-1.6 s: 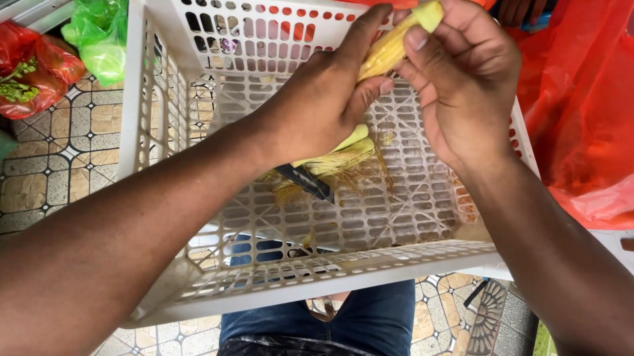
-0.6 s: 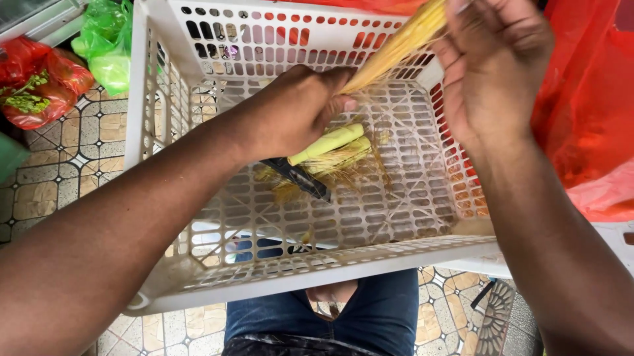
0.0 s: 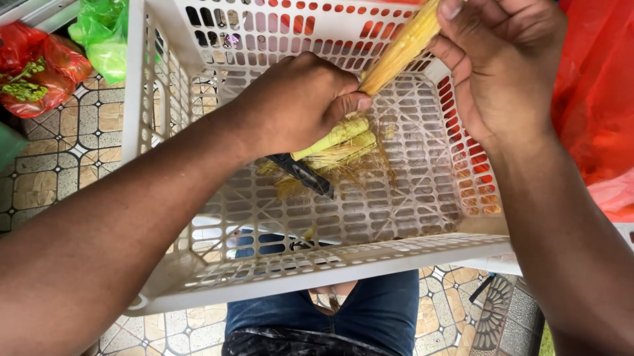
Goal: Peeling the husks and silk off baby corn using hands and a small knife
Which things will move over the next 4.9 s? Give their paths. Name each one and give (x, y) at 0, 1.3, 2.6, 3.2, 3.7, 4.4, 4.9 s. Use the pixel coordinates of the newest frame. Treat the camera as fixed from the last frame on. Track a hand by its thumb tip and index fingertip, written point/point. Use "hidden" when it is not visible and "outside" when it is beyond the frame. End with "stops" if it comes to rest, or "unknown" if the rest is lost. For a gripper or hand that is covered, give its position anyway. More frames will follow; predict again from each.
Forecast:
baby corn cob: (408, 44) (441, 24) (372, 35) (358, 35) (369, 48) outside outside
left hand: (365, 110)/(360, 105) (320, 144)/(355, 43) (374, 72)/(364, 64) (349, 67)/(337, 47) (362, 74)/(357, 52) (311, 137)/(325, 122) (255, 154)/(285, 126)
right hand: (443, 2)/outside outside (370, 74)/(369, 32) (401, 108)/(409, 10) (410, 66)/(408, 26) outside outside

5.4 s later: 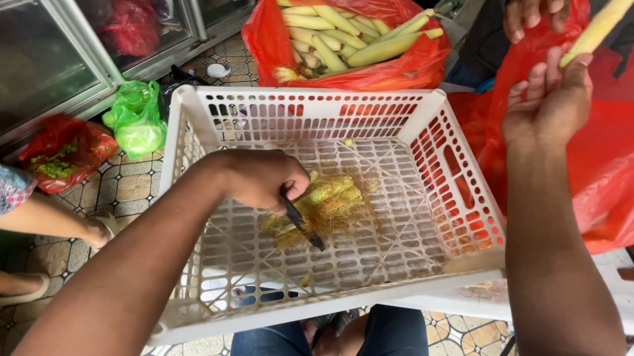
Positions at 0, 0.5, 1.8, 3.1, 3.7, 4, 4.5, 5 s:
black utility knife: (297, 220) (330, 172) (338, 90) (342, 107) (337, 105) (341, 107) (338, 110) (338, 114)
baby corn cob: hidden hidden (420, 61) (350, 132) (357, 131) (358, 130) (355, 133) (356, 128)
left hand: (275, 212)/(283, 207) (328, 171)/(323, 166) (324, 133)/(333, 117) (324, 125)/(330, 116) (319, 118)/(327, 114) (323, 120)/(332, 117) (325, 124)/(337, 117) (323, 128)/(335, 117)
right hand: (585, 58)/(570, 54) (585, 40)/(586, 37) (404, 89)/(400, 75) (349, 125)/(341, 130) (361, 122)/(345, 118) (358, 121)/(350, 118) (351, 126)/(353, 117) (350, 131)/(350, 128)

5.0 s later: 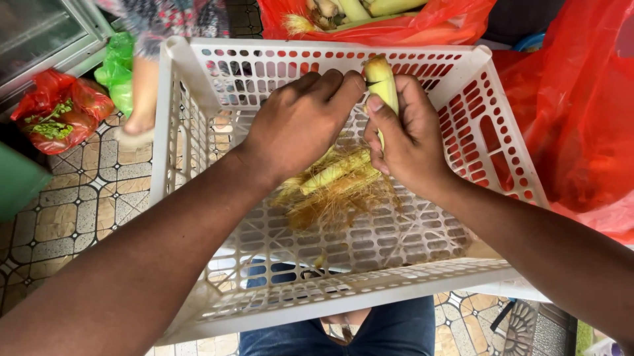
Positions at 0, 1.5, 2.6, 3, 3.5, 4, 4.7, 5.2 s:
black utility knife: (368, 84) (365, 83) (348, 103) (341, 103) (348, 125) (298, 199) stops
baby corn cob: (383, 99) (380, 99) (384, 99) (372, 102) (394, 79) (391, 72) (373, 94) (365, 98)
left hand: (341, 97)/(358, 84) (338, 104)/(353, 87) (364, 101)/(361, 104) (355, 96)/(356, 100) (363, 132)/(365, 130) (368, 128)/(333, 144) (354, 102)/(351, 110) (353, 111)/(363, 104)
right hand: (376, 103)/(375, 99) (369, 105)/(372, 100) (402, 84)/(387, 79) (380, 92)/(375, 77) (412, 63)/(412, 58) (413, 63)/(401, 50) (380, 98)/(375, 63) (382, 92)/(372, 56)

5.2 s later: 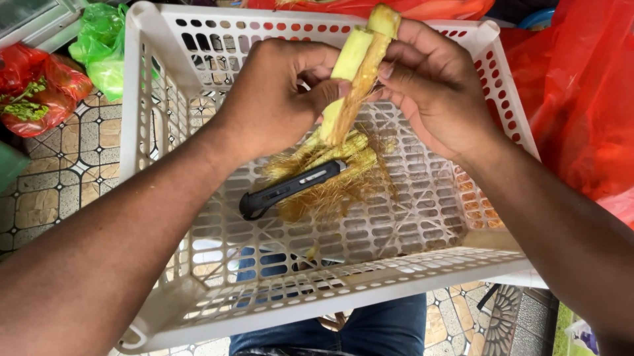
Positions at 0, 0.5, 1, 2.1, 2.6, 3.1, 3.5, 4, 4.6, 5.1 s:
baby corn cob: (363, 74) (366, 68) (383, 79) (375, 63) (452, 12) (383, 73) (378, 78) (376, 79) (370, 75) (375, 79)
peeled corn husk: (342, 81) (318, 52) hidden hidden (311, 133) stops
left hand: (349, 89)/(360, 81) (319, 68)/(322, 62) (402, 124)/(390, 2) (328, 106)/(353, 35) (349, 122)/(335, 29) (375, 95)/(390, 68) (372, 93)/(389, 66) (370, 94)/(386, 72) (369, 88)/(356, 89) (370, 94)/(391, 60)
right hand: (381, 68)/(371, 26) (391, 51)/(387, 29) (391, 69)/(388, 35) (393, 49)/(391, 23) outside (401, 88)/(399, 49) (406, 91)/(408, 52) (415, 87)/(412, 50) (437, 47)/(432, 43) (427, 53)/(427, 50)

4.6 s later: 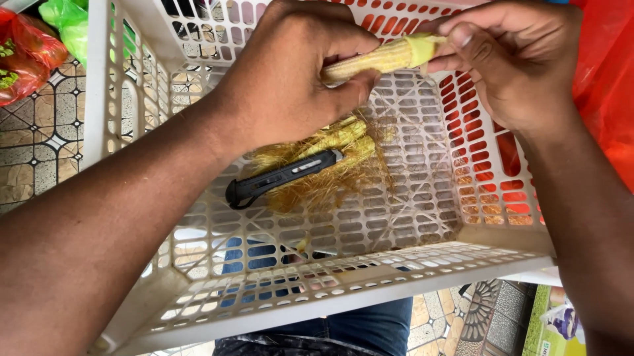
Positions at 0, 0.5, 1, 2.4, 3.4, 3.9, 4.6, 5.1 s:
black utility knife: (283, 177) (283, 177) (283, 177) (283, 177) (283, 177) (283, 177) (293, 176) (298, 175)
baby corn cob: (376, 59) (382, 65) (378, 34) (395, 32) outside outside hidden hidden
unhusked baby corn with brown spot: hidden hidden hidden hidden hidden hidden (462, 18) (486, 66)
left hand: (375, 74)/(361, 75) (376, 81)/(404, 44) (374, 40)/(385, 19) (359, 71)/(382, 14) outside outside (353, 129)/(383, 89) (258, 196)/(278, 176)
right hand: (452, 30)/(446, 25) (440, 37)/(440, 34) (413, 70)/(403, 30) (443, 48)/(447, 11) outside outside outside (490, 34)/(480, 15)

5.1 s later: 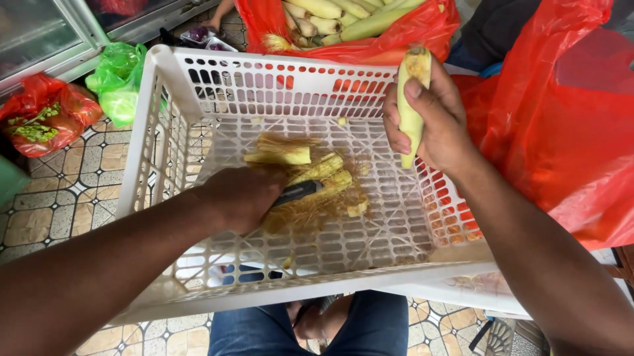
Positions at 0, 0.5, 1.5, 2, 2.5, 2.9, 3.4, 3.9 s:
black utility knife: (289, 194) (285, 185) (285, 185) (285, 185) (295, 201) (287, 184) (368, 62) (351, 78)
unhusked baby corn with brown spot: (411, 107) (399, 80) hidden hidden hidden hidden hidden hidden
unhusked baby corn: hidden hidden hidden (400, 11) (437, 90) (416, 101) (386, 109) (368, 114)
left hand: (257, 214)/(275, 199) (357, 131)/(351, 81) (339, 6)/(343, 0) (385, 18)/(398, 23) (280, 237)/(260, 223) (258, 207)/(259, 199) (361, 73)/(359, 57) (342, 91)/(347, 67)
right hand: (408, 87)/(403, 77) (417, 75)/(416, 32) (323, 146)/(318, 135) (382, 64)/(428, 12) (405, 87)/(419, 86) (387, 84)/(396, 79) (384, 71)/(372, 82) (374, 92)/(363, 83)

